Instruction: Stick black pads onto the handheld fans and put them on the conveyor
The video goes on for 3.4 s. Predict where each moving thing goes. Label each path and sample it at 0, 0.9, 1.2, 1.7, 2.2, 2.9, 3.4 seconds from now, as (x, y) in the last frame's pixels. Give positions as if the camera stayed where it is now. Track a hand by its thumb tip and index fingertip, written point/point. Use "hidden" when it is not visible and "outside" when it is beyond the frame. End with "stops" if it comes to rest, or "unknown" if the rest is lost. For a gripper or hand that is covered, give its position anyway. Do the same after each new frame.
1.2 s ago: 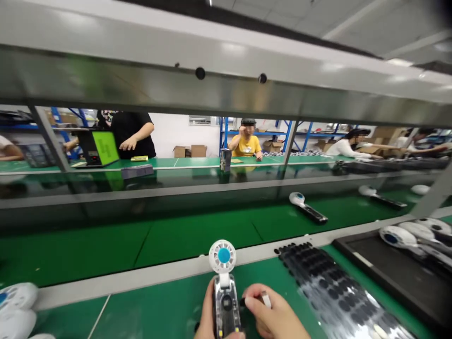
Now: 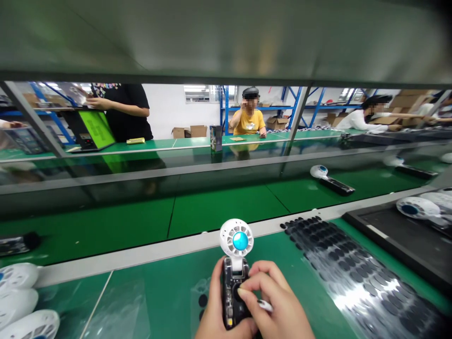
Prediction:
handheld fan with white head: (235, 275) (230, 283) (226, 283) (230, 283) (224, 281) (227, 284) (223, 285)
white charging cable: (265, 305) (287, 294) (284, 287) (259, 287) (260, 282) (255, 292) (248, 282)
round black pad: (237, 293) hidden hidden (229, 298) (225, 285) (222, 285) (218, 280)
left hand: (257, 315)/(221, 261) (232, 287)/(222, 265) (229, 279)/(223, 266) (226, 285)/(223, 264) (233, 291)/(218, 260) (213, 273)/(222, 259) (212, 266)/(241, 293)
right hand: (246, 290)/(243, 298) (259, 285)/(266, 289) (266, 282)/(273, 297) (259, 287)/(254, 285) (261, 282)/(256, 285) (258, 301)/(248, 286) (259, 279)/(251, 287)

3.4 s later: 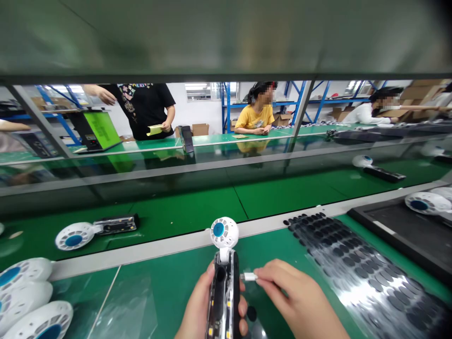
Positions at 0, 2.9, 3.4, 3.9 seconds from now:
handheld fan with white head: (225, 278) (209, 201) stops
handheld fan with white head: (97, 229) (166, 258) (198, 291) (215, 282)
white charging cable: (251, 277) hidden hidden (252, 294)
left hand: (216, 261)/(244, 287) (164, 211)/(162, 204) (189, 245)/(209, 259) (202, 283)/(207, 269)

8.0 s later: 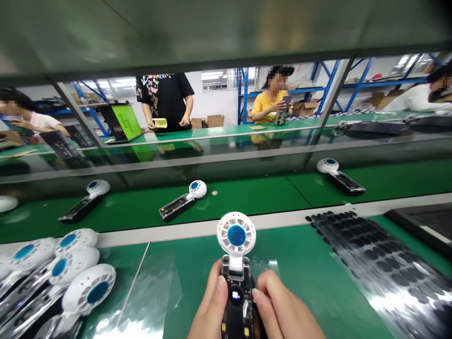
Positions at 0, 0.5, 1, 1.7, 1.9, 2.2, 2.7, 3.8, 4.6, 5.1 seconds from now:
handheld fan with white head: (237, 276) (172, 211) (176, 187) (173, 182) stops
handheld fan with white head: (183, 201) (183, 201) (183, 201) (210, 210) (206, 229) (199, 239) (230, 264) (233, 265) (174, 250) (150, 269)
white charging cable: hidden (268, 273) (242, 284) (232, 268) (250, 262) (247, 263) (259, 256) (256, 256) (269, 241) (271, 240)
round black pad: hidden hidden hidden hidden hidden hidden (240, 264) (236, 262) (253, 240) (254, 238)
left hand: (222, 271)/(230, 260) (179, 208)/(177, 204) (182, 186)/(178, 182) (211, 206)/(217, 217) (218, 232)/(211, 231) (213, 246)/(194, 234) (240, 272)/(220, 252) (242, 277)/(222, 253) (169, 247)/(171, 243) unknown

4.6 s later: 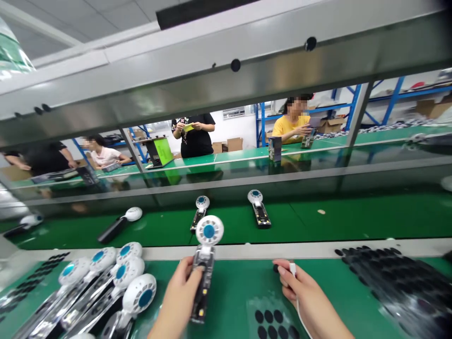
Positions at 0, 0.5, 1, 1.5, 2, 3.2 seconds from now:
handheld fan with white head: (205, 267) (186, 283) (166, 299) stops
handheld fan with white head: (199, 213) (199, 213) (217, 213) (266, 284) (254, 275) (255, 276)
white charging cable: (293, 271) (295, 270) (286, 266) (298, 271) (283, 292) (278, 302)
round black pad: (276, 268) (277, 267) (271, 267) (278, 270) (259, 280) (259, 285)
right hand: (278, 265)/(275, 263) (279, 264)/(277, 262) (274, 264)/(271, 265) (279, 267)/(279, 270) (270, 284)/(261, 288) (272, 287)/(258, 288)

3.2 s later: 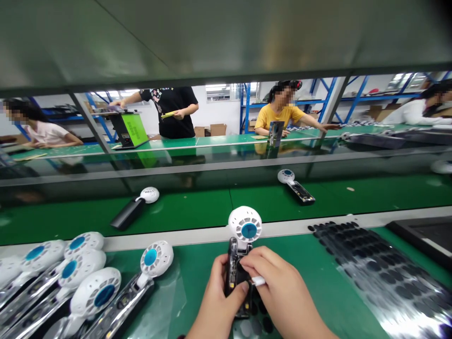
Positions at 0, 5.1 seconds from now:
handheld fan with white head: (242, 262) (246, 271)
round black pad: (240, 266) (243, 277)
left hand: (247, 281)/(236, 258) (234, 264)/(235, 254)

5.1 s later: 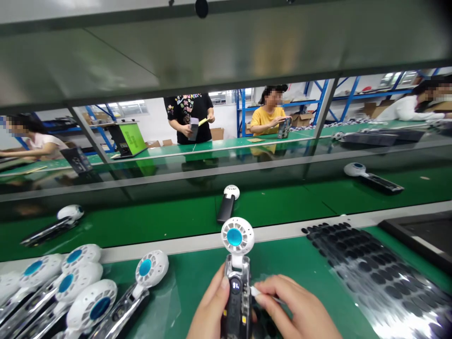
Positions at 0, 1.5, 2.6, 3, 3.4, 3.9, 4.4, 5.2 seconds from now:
handheld fan with white head: (237, 278) (271, 196) stops
handheld fan with white head: (228, 202) (238, 196) (250, 291) (245, 292) (247, 292) (250, 294) (251, 295) (243, 292)
white charging cable: hidden hidden (301, 292) (278, 303) (270, 309) (266, 315) (265, 318) (258, 316)
round black pad: hidden hidden (262, 277) (253, 295) (248, 300) (249, 303) (249, 302) (243, 294)
left hand: (226, 271)/(229, 261) (240, 199)/(240, 195) (249, 307)/(246, 271) (234, 285)/(242, 271) (236, 285)/(245, 273) (237, 288)/(245, 273) (240, 290)/(247, 273) (233, 281)/(244, 272)

